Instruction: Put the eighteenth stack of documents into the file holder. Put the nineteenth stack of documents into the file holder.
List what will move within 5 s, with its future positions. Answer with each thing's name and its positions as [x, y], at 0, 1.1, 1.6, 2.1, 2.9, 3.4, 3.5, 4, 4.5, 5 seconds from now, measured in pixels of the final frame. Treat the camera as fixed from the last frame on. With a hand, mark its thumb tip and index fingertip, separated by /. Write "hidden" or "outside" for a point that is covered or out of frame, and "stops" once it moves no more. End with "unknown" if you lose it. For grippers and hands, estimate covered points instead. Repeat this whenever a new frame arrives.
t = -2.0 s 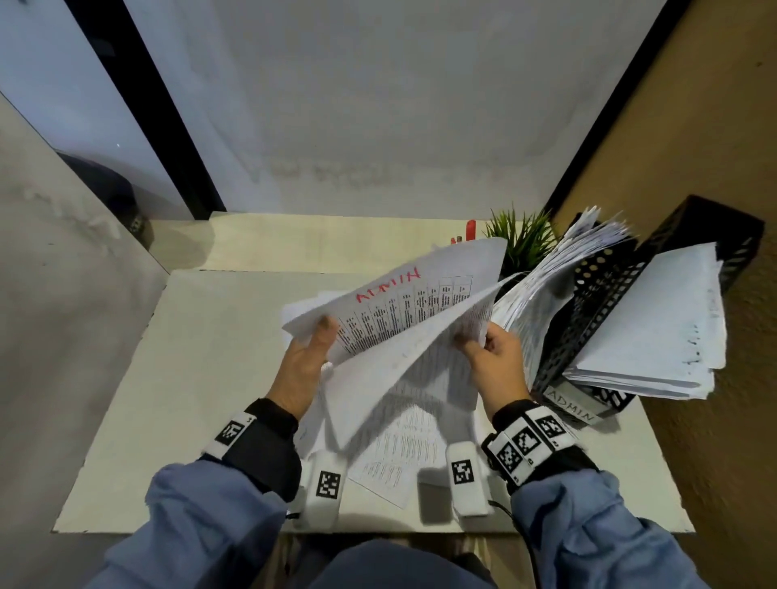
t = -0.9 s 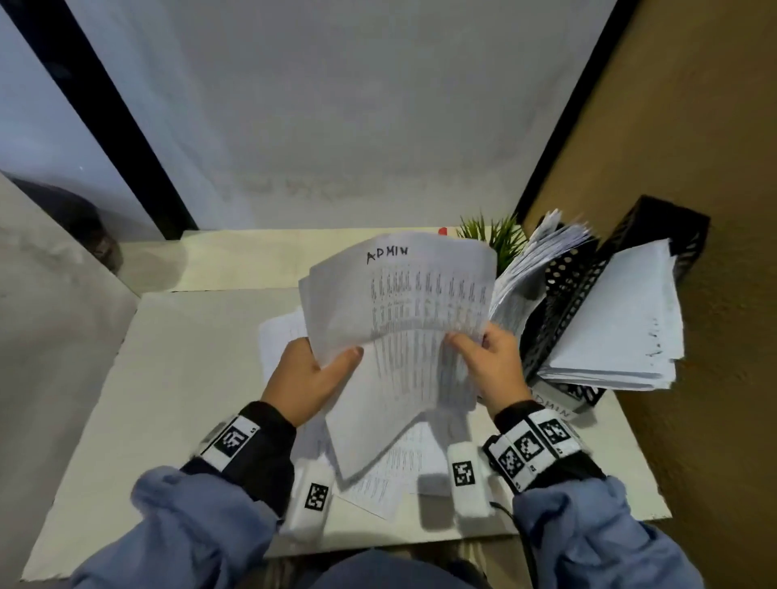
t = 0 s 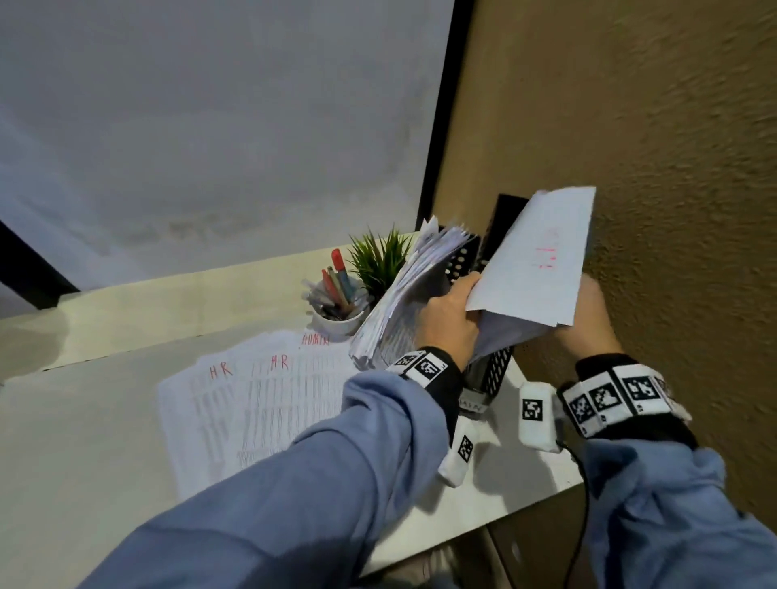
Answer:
stack of white sheets marked ADMIN: [534, 261] [513, 305] stops
stack of white sheets marked HR: [291, 401] [286, 433] [296, 434] [285, 470] [279, 471] [257, 430] [242, 400] [227, 363] [336, 258] [438, 252]
left hand: [464, 309]/[480, 270] [237, 448]/[221, 436] [244, 467]/[256, 467] [208, 455]/[191, 455] [195, 493]/[220, 477] [226, 441]/[219, 428] [203, 423]/[195, 402] [207, 408]/[209, 407] [314, 268]/[291, 279] [413, 278]/[408, 281]
right hand: [535, 287]/[526, 273] [347, 436]/[351, 426] [346, 437]/[359, 414] [341, 438]/[333, 427] [335, 445]/[333, 432] [310, 414]/[305, 403] [302, 387]/[297, 376] [315, 343]/[312, 320] [421, 296]/[422, 288] [434, 277]/[434, 270]

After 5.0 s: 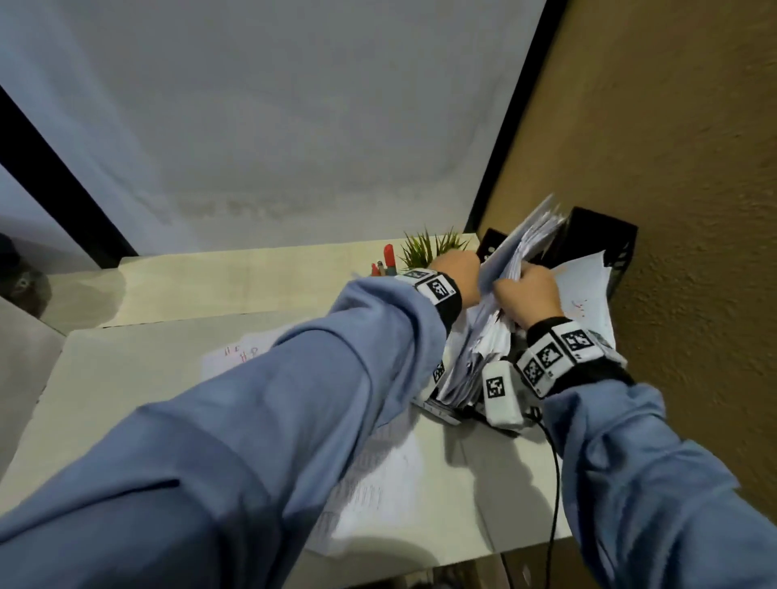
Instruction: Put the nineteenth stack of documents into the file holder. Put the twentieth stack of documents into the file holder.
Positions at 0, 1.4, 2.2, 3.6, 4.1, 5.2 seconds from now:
stack of white sheets marked HR: [504, 261] [456, 269] stops
stack of white sheets marked ADMIN: hidden [333, 420] [326, 448] [310, 386] [413, 299] [574, 286]
left hand: [473, 285]/[466, 287] [280, 449]/[280, 451] [262, 408]/[282, 430] [265, 404]/[263, 388] [361, 345]/[356, 366] [534, 354]/[539, 341]
right hand: [495, 286]/[494, 279] [378, 434]/[390, 422] [372, 442]/[371, 419] [345, 389]/[342, 378] [535, 318]/[557, 290] [600, 313]/[612, 320]

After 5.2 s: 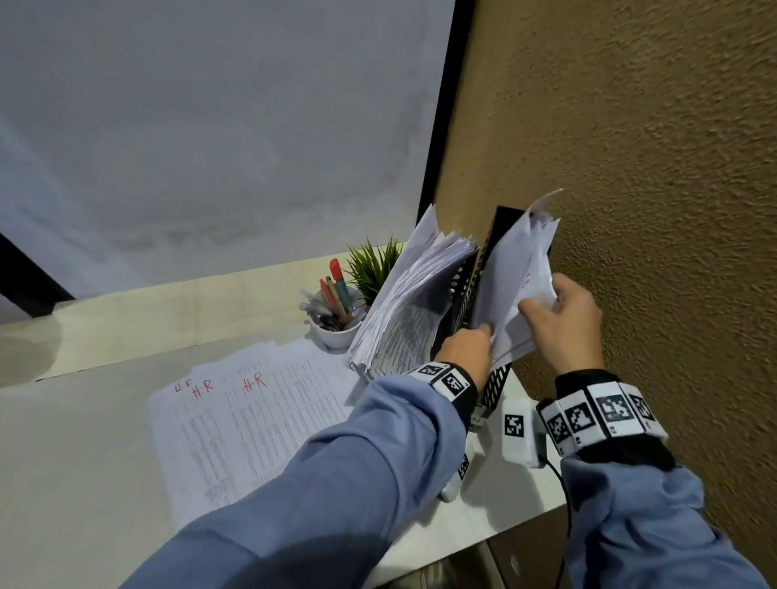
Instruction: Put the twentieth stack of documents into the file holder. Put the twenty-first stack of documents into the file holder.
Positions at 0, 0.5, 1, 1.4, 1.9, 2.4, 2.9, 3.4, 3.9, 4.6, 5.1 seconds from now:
stack of white sheets marked ADMIN: [510, 279] [501, 298] [519, 307] stops
stack of white sheets marked HR: [273, 425] [273, 425] [273, 425] [273, 425] [277, 462] [261, 487] [260, 487] [245, 488] [185, 396] [229, 296] [383, 287]
left hand: [477, 348]/[482, 335] [484, 378]/[481, 336] [285, 439]/[283, 430] [235, 470]/[217, 467] [219, 514]/[247, 495] [196, 477]/[157, 482] [169, 474]/[176, 455] [188, 495]/[195, 487] [161, 419]/[160, 406] [206, 304]/[204, 318] [364, 247]/[352, 253]
right hand: [525, 302]/[536, 307] [516, 315]/[526, 309] [405, 340]/[388, 324] [361, 455]/[373, 433] [341, 450]/[350, 420] [333, 461]/[327, 430] [342, 457]/[335, 443] [325, 451]/[326, 436] [294, 384]/[289, 372] [359, 297]/[418, 298] [447, 293]/[438, 297]

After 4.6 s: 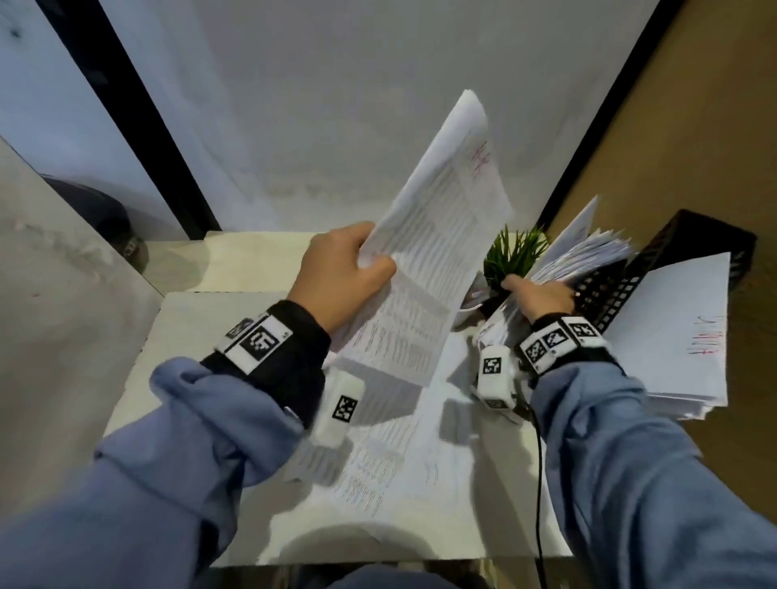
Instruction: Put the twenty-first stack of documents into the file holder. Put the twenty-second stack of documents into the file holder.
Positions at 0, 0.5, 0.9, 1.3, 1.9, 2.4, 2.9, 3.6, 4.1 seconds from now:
stack of white sheets marked HR: [431, 249] [560, 273] [587, 245] [583, 255] hidden hidden hidden hidden hidden
stack of white sheets marked ADMIN: [370, 437] [370, 437] [370, 437] [370, 437] [370, 437] [370, 437] [392, 419] [388, 427] [388, 437]
left hand: [387, 254]/[381, 267] [543, 227]/[531, 231] [574, 210]/[564, 211] [581, 266]/[553, 281] [453, 289]/[454, 298] [329, 400]/[306, 390] [324, 436]/[329, 435] [321, 421]/[331, 409] [314, 394]/[313, 395]
right hand: [499, 279]/[554, 293] [600, 294]/[585, 297] [605, 296]/[597, 301] [572, 276]/[608, 265] [519, 263]/[539, 233] [447, 421]/[450, 421] [445, 409]/[449, 398] [454, 405]/[452, 397] [441, 415]/[436, 407]

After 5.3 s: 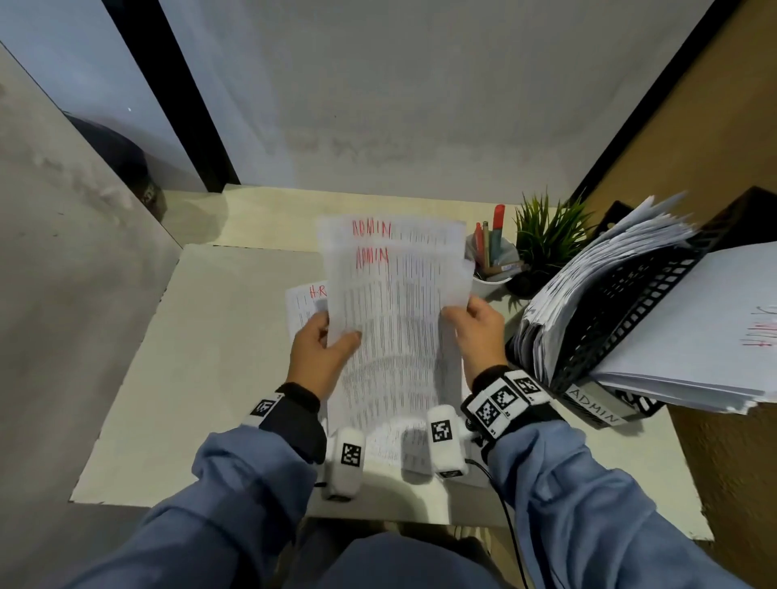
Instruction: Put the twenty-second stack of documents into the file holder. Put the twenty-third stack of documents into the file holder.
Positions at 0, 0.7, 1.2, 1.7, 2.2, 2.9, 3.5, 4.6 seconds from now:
stack of white sheets marked ADMIN: [395, 334] [410, 321] [721, 232] outside [684, 308] [709, 318] stops
stack of white sheets marked HR: [306, 306] [306, 306] [306, 306] [306, 306] [306, 306] [306, 306] [367, 347] [389, 389]
left hand: [358, 333]/[352, 315] [364, 337]/[368, 337] [690, 265]/[666, 307] [699, 323]/[745, 292] [697, 374]/[657, 343] [328, 373]/[307, 365] [338, 368]/[301, 367] [336, 364]/[334, 352]
right hand: [445, 315]/[439, 302] [467, 337]/[457, 337] [729, 357]/[756, 364] outside [768, 349]/outside [455, 397]/[458, 395] [429, 414]/[437, 404] [446, 399]/[442, 393]

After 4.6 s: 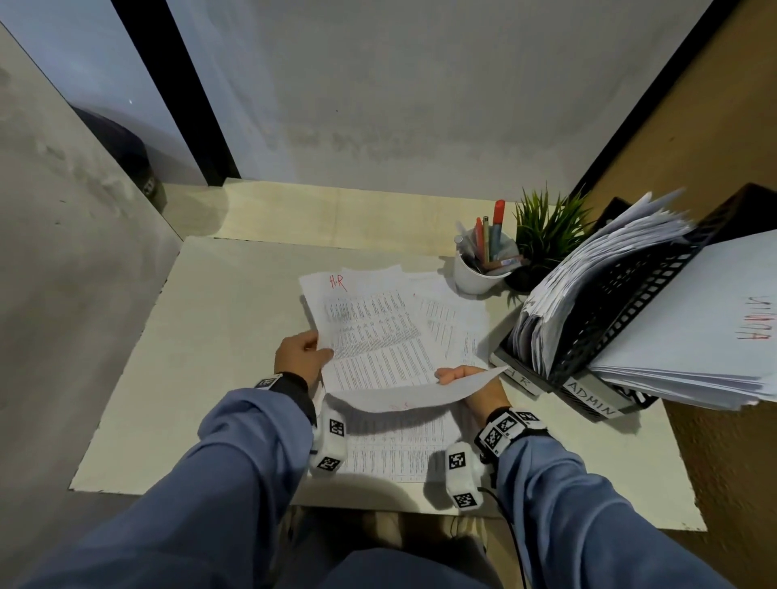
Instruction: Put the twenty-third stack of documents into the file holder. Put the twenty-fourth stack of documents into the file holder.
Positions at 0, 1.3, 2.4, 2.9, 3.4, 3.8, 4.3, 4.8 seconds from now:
stack of white sheets marked HR: [388, 383] [415, 295] [661, 228] [655, 236] hidden hidden hidden hidden
stack of white sheets marked ADMIN: hidden [405, 405] [405, 405] [405, 405] [405, 405] [405, 405] [395, 369] [404, 381]
left hand: [337, 356]/[335, 343] [359, 310]/[356, 296] [596, 213]/[590, 210] [624, 246]/[584, 264] [352, 343]/[332, 339] [352, 366]/[333, 358] [347, 375]/[337, 370] [316, 353]/[324, 338]
right hand: [445, 391]/[442, 385] [462, 320]/[467, 312] [631, 270]/[628, 273] [594, 267]/[606, 265] [453, 382]/[457, 378] [450, 379]/[458, 369] [448, 363]/[458, 361] [468, 381]/[458, 361]

